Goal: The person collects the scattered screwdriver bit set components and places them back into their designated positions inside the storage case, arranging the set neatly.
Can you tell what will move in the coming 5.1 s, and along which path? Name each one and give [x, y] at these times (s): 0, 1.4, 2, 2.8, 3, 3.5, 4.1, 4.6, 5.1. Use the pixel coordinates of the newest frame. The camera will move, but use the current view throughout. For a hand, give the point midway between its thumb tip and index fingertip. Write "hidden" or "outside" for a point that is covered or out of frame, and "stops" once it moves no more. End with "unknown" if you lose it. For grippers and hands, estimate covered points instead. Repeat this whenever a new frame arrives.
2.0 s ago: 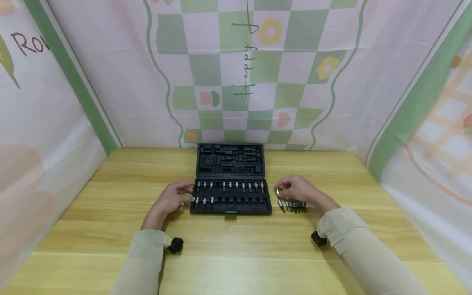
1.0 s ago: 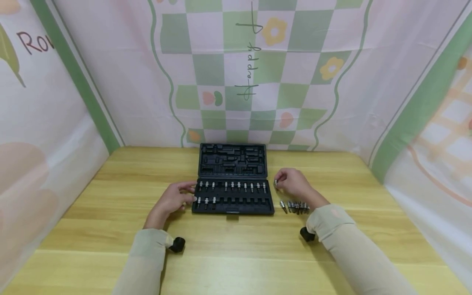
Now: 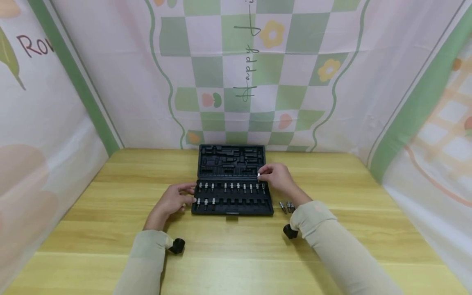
silver screwdriver bit socket: [259, 178] [228, 184] [223, 185] [219, 186] stops
right hand: [268, 176] [238, 181] [234, 183] [229, 182] stops

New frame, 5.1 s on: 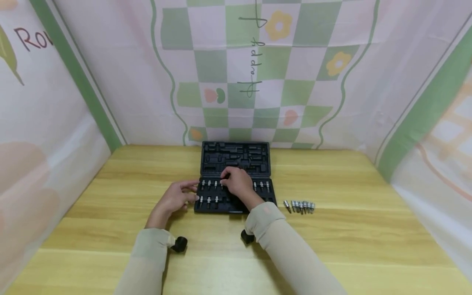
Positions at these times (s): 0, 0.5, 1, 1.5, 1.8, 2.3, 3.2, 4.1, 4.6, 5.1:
right hand: [230, 180] [231, 180] [238, 176] [250, 179] [259, 182] [273, 184] [299, 196] [316, 204] [321, 206] [322, 207]

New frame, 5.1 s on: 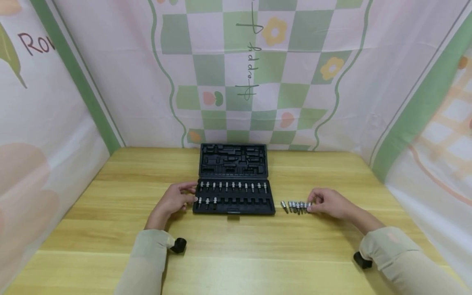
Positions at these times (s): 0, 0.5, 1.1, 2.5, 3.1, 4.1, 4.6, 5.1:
silver screwdriver bit socket: [309, 206] [309, 198] [303, 191] [280, 192] [271, 198] [268, 202] stops
right hand: [318, 206] [318, 199] [312, 190] [290, 189] [281, 194] [277, 198] stops

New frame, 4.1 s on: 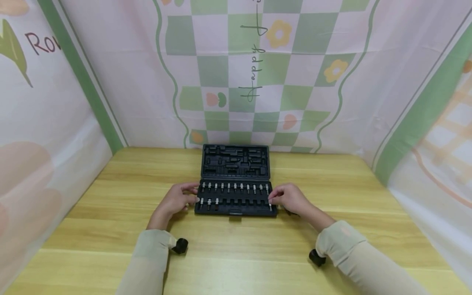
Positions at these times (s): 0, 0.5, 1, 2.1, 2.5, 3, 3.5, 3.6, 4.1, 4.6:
silver screwdriver bit socket: [307, 210] [307, 210] [307, 210] [307, 210] [307, 210] [307, 210] [308, 208] [308, 207] [305, 198] [298, 189]
right hand: [279, 200] [280, 201] [280, 200] [299, 197] [305, 201] [313, 205] [316, 207] [316, 207] [315, 199] [308, 187]

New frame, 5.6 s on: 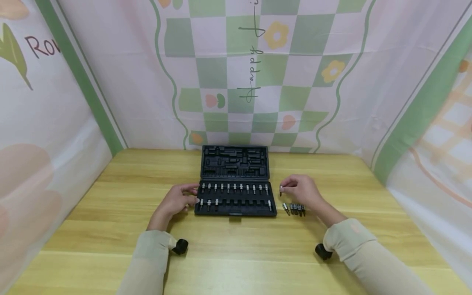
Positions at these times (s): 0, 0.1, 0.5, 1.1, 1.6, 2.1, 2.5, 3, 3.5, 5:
silver screwdriver bit socket: [281, 190] [280, 192] [274, 196] [266, 202] stops
right hand: [291, 188] [289, 189] [284, 194] [275, 199] [272, 200] [273, 197] [279, 196] [290, 196] [299, 197] [312, 205]

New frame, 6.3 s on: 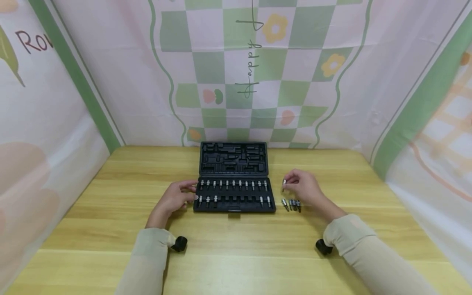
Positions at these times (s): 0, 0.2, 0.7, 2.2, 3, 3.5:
silver screwdriver bit socket: [284, 185] [280, 187] [272, 193] [255, 199] stops
right hand: [293, 184] [289, 185] [281, 189] [265, 195] stops

